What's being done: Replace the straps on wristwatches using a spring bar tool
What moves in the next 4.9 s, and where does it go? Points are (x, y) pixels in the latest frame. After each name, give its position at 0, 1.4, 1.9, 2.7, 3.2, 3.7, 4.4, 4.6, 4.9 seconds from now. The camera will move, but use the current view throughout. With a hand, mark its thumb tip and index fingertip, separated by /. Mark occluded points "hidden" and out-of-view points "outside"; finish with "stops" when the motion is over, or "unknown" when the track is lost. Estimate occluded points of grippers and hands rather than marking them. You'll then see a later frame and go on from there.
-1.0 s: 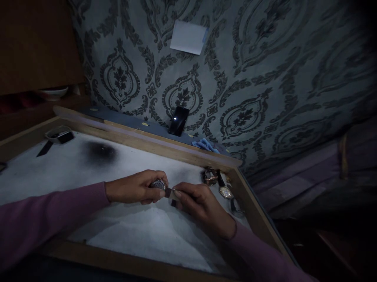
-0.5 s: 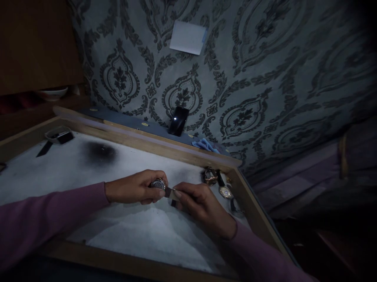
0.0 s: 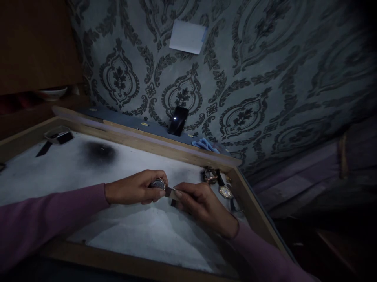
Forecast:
right hand: (174, 191)/(174, 206) (174, 190)/(175, 207) (174, 190)/(176, 208) (174, 190)/(176, 207) (175, 192)/(172, 204) (173, 192)/(172, 205) (176, 190)/(172, 203) (176, 191)/(171, 201) (177, 191)/(167, 195)

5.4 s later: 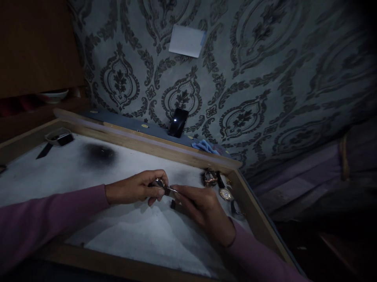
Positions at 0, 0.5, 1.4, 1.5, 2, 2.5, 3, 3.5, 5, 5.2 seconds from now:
right hand: (177, 194)/(164, 191) (174, 193)/(169, 203) (173, 196)/(170, 207) (173, 195)/(170, 206) (175, 193)/(170, 205) (174, 192)/(169, 205) (174, 193)/(172, 208) (173, 196)/(174, 211) (172, 194)/(168, 206) (171, 193)/(169, 208)

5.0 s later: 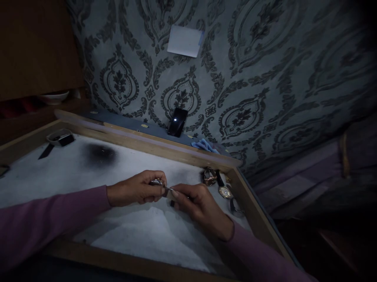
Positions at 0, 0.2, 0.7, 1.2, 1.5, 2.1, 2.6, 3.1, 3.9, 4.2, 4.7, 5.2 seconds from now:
left hand: (171, 191)/(163, 189) (171, 192)/(163, 191) (170, 191)/(163, 189) (170, 192)/(163, 190) (171, 191)/(164, 190) (171, 190)/(165, 191) (171, 190)/(165, 191) (171, 190)/(166, 190) (171, 191)/(165, 191) (170, 192)/(165, 192) (169, 194)/(165, 193) (169, 198)/(165, 199)
right hand: (171, 191)/(167, 204) (171, 191)/(169, 206) (171, 191)/(165, 200) (171, 190)/(169, 205) (170, 190)/(166, 202) (169, 190)/(163, 198) (171, 190)/(163, 198) (173, 191)/(162, 195) (173, 192)/(161, 193) (172, 191)/(162, 197) (171, 191)/(171, 207) (170, 196)/(170, 210)

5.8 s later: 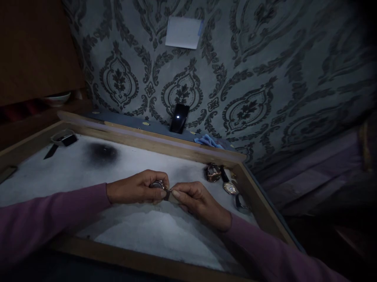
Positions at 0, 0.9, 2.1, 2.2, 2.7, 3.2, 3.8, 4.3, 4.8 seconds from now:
left hand: (171, 195)/(166, 195) (172, 196)/(166, 194) (173, 198)/(165, 195) (172, 200)/(165, 195) (167, 202)/(165, 197) (172, 202)/(166, 197) stops
right hand: (171, 190)/(175, 207) (173, 191)/(173, 207) (177, 196)/(177, 208) (176, 196)/(176, 208) (176, 196)/(180, 210) (179, 197)/(179, 211) (179, 198)/(179, 213) (183, 199)/(180, 211) (181, 198)/(187, 213)

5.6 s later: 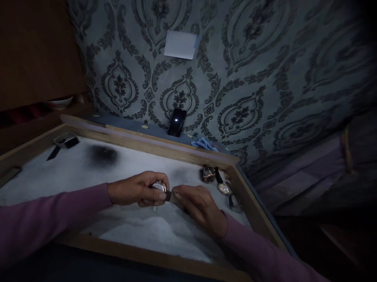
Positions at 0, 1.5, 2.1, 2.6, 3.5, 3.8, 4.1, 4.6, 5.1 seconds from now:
silver wristwatch with dark strap: (160, 187) (159, 183) (158, 183) (158, 183) (158, 176) stops
thin metal spring bar tool: (173, 193) (171, 192) (170, 190) (171, 190) (171, 184) (170, 183) stops
left hand: (172, 197)/(165, 193) (172, 192)/(165, 193) (172, 193)/(166, 191) (170, 194)/(165, 192) (173, 185)/(164, 185) (170, 184)/(163, 183) stops
right hand: (177, 194)/(172, 202) (174, 192)/(178, 206) (174, 191)/(176, 204) (174, 192)/(176, 205) (176, 186)/(173, 198) (173, 184)/(173, 197) stops

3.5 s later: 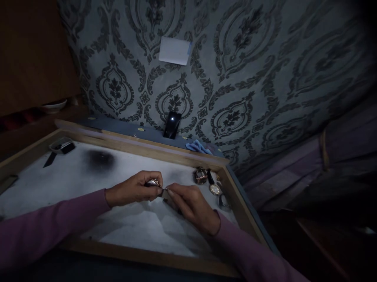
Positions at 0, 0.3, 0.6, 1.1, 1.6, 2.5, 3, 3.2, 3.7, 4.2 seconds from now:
left hand: (167, 192)/(158, 191) (164, 191)/(158, 189) (163, 191)/(157, 189) (161, 190)/(157, 189) (162, 191)/(157, 189) (162, 191)/(157, 189) (161, 194)/(156, 193) (163, 195)/(157, 194) (160, 195)/(155, 195) (163, 199)/(157, 197)
right hand: (169, 192)/(167, 202) (167, 190)/(167, 202) (166, 190)/(168, 202) (165, 189)/(165, 200) (166, 189)/(166, 201) (165, 190)/(169, 203) (166, 192)/(173, 205) (170, 194)/(172, 206) (163, 193)/(170, 207) (168, 196)/(170, 209)

